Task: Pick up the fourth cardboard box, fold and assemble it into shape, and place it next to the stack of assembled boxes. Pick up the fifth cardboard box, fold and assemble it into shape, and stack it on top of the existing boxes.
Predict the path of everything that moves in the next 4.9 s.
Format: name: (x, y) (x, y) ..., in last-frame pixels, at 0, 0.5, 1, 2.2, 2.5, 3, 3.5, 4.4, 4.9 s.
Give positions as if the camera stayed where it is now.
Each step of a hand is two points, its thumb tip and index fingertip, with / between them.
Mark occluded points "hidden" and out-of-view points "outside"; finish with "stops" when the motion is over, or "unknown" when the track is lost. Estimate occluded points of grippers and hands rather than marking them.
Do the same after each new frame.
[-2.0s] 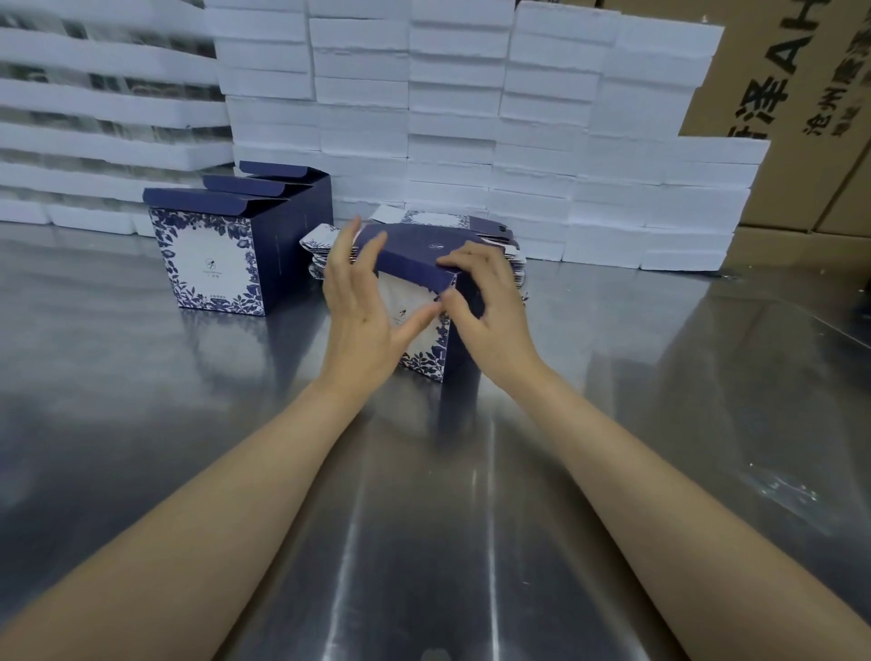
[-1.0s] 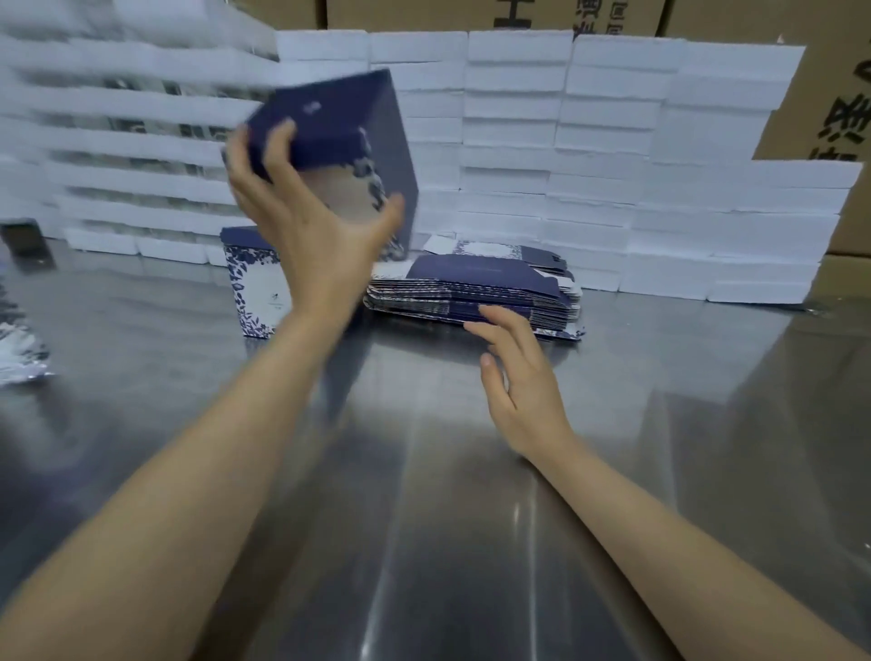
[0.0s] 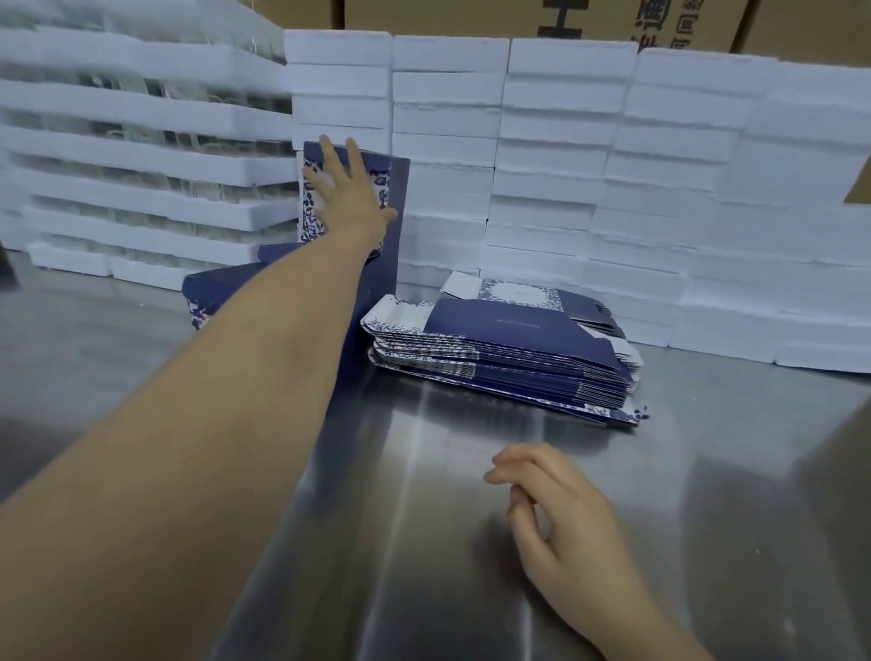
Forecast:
navy floral cardboard box: (506, 324) (506, 324) (506, 324) (504, 314) (504, 318) (522, 420) (547, 446) (516, 483) (522, 525)
left hand: (394, 213)/(346, 140) (381, 204)/(345, 157) (488, 454)/(490, 421) (509, 440)/(515, 425) (501, 413)/(503, 414) (469, 438)/(482, 418) (433, 407)/(459, 405) (442, 443)/(461, 466) (511, 511)/(506, 478)
right hand: (518, 489)/(484, 481) (522, 489)/(489, 485) (547, 471)/(518, 473) (579, 401)/(595, 338) (595, 412)/(593, 347) (606, 599)/(557, 591) (705, 492)/(695, 446) (549, 558)/(525, 481) (529, 564)/(513, 524)

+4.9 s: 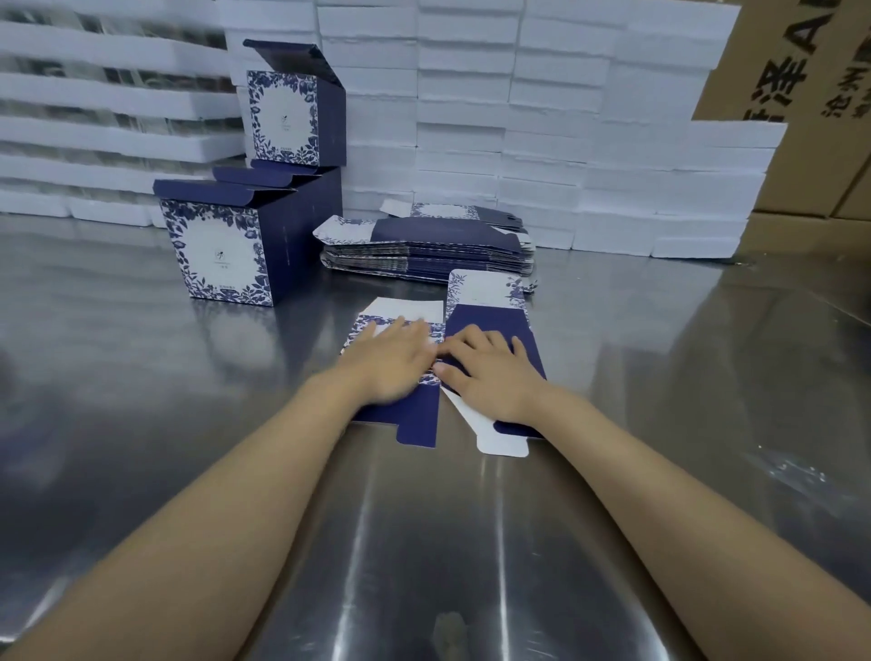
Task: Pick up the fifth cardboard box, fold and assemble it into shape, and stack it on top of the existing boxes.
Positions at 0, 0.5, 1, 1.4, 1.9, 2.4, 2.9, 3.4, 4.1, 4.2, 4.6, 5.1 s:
navy floral cardboard box: (442, 358) (445, 359) (453, 342) (461, 328) (453, 237) (492, 243) (465, 258) (472, 245) (467, 284) (467, 283) (455, 303) (442, 304)
left hand: (427, 335)/(428, 323) (409, 335)/(348, 309) (385, 296)/(391, 304) (401, 249)/(430, 287) (376, 253)/(422, 255) (431, 253)/(395, 229) (417, 257)/(422, 258) (393, 273)/(412, 284) (402, 264)/(419, 257) (381, 251)/(396, 260) (361, 264)/(374, 258) (391, 299)/(386, 324)
right hand: (437, 359)/(431, 348) (496, 344)/(534, 323) (531, 301)/(524, 296) (530, 294)/(496, 305) (531, 285)/(480, 266) (590, 248)/(553, 256) (498, 289)/(498, 264) (560, 265)/(540, 275) (558, 270)/(536, 285) (569, 271)/(543, 279) (547, 290)/(558, 272) (464, 315)/(534, 246)

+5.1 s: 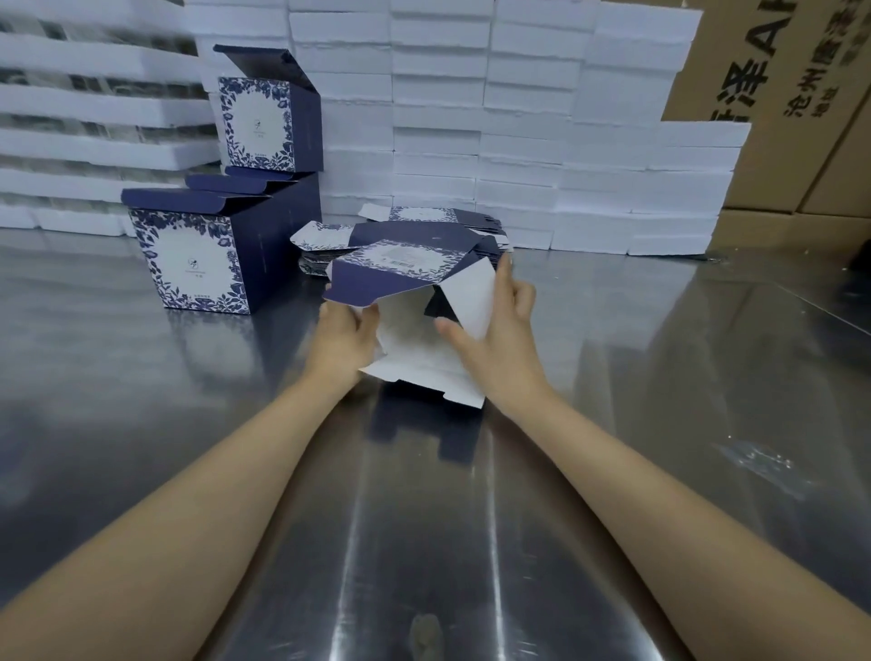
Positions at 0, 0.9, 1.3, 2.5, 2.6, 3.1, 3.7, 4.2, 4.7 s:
navy floral cardboard box: (419, 307) (453, 307) (441, 300) (452, 272) (449, 267) (424, 270) (433, 285) (442, 292) (440, 302)
left hand: (368, 303)/(364, 328) (387, 343)/(377, 263) (375, 341)/(354, 263) (412, 297)/(367, 248) (403, 290)/(333, 247) (391, 283)/(379, 289) (375, 309)/(392, 226) (407, 301)/(417, 264) (405, 310)/(405, 266)
right hand: (441, 317)/(507, 247) (501, 336)/(497, 303) (498, 331)/(499, 263) (507, 288)/(541, 266) (501, 289)/(543, 254) (488, 294)/(531, 249) (469, 301)/(464, 276) (515, 282)/(498, 249) (479, 297)/(463, 270)

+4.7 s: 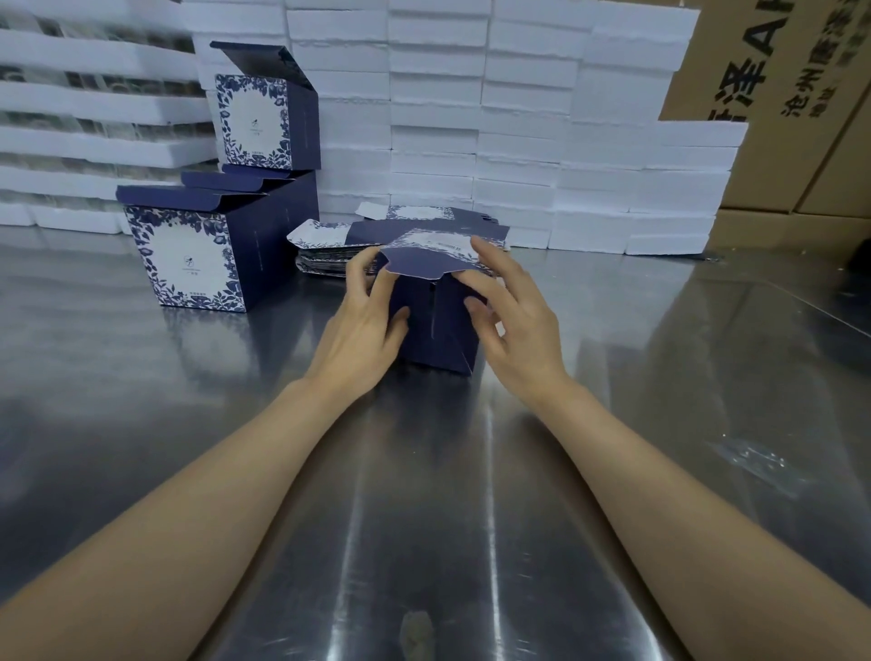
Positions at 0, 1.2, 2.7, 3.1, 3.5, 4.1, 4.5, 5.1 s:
navy floral cardboard box: (435, 300) (453, 284) (469, 267) (474, 262) (447, 262) (453, 227) (416, 246) (415, 275)
left hand: (401, 308)/(400, 264) (418, 323)/(422, 305) (444, 299)/(414, 257) (420, 274)/(408, 252) (375, 266)/(384, 316) (383, 272)/(385, 291) (346, 237)/(387, 255) (355, 252)/(360, 242)
right hand: (474, 296)/(458, 268) (466, 307)/(491, 253) (471, 280)/(502, 269) (485, 275)/(502, 266) (494, 276)/(496, 253) (489, 282)/(497, 263) (468, 292)/(466, 292) (492, 288)/(485, 273)

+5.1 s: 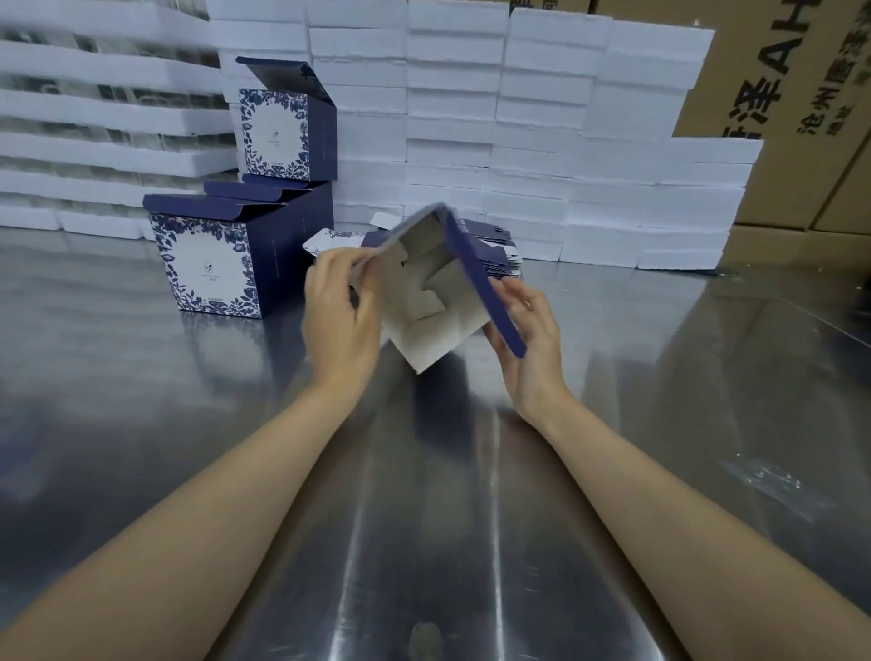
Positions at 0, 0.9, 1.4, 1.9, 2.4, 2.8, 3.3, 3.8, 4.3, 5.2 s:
navy floral cardboard box: (429, 286) (439, 267) (436, 284) (437, 297) (470, 295) (453, 251) (474, 234) (470, 185) (465, 265) (458, 299)
left hand: (372, 263)/(377, 253) (348, 266)/(343, 258) (385, 283)/(337, 245) (382, 297)/(399, 315) (402, 292)/(405, 275) (357, 304)/(379, 210) (386, 245)/(406, 218) (422, 248)/(388, 193) (454, 307)/(417, 267) (434, 316)/(407, 270)
right hand: (505, 301)/(498, 285) (536, 282)/(546, 255) (530, 290)/(536, 269) (494, 295)/(521, 260) (534, 289)/(535, 320) (529, 287)/(491, 299) (503, 286)/(542, 223) (489, 258)/(534, 217) (485, 292)/(519, 276) (463, 327)/(497, 292)

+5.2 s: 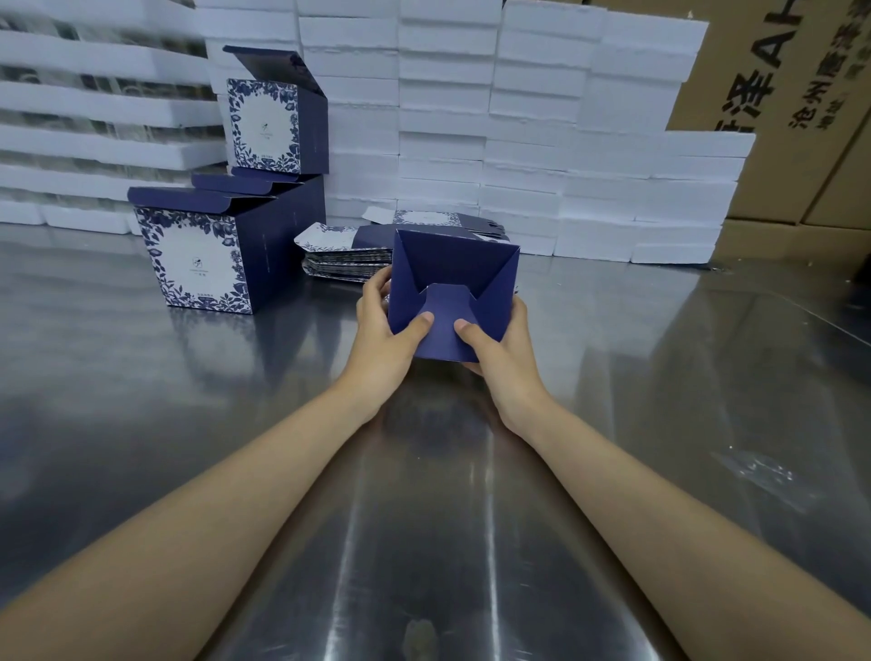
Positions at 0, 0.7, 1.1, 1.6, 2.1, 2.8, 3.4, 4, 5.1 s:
navy floral cardboard box: (452, 293) (442, 279) (445, 262) (451, 255) (446, 269) (427, 263) (494, 275) (509, 286) (455, 271)
left hand: (428, 310)/(399, 264) (426, 286)/(394, 263) (354, 251)/(381, 247) (405, 287)/(383, 224) (371, 271)/(382, 280) (358, 291)/(360, 247) (415, 309)/(421, 273) (432, 316)/(447, 255) (403, 310)/(420, 251)
right hand: (457, 322)/(491, 286) (464, 309)/(486, 283) (488, 333)/(496, 276) (491, 318)/(516, 242) (502, 291)/(502, 296) (493, 233)/(467, 241) (458, 292)/(457, 299) (476, 304)/(471, 320) (474, 222)/(476, 208)

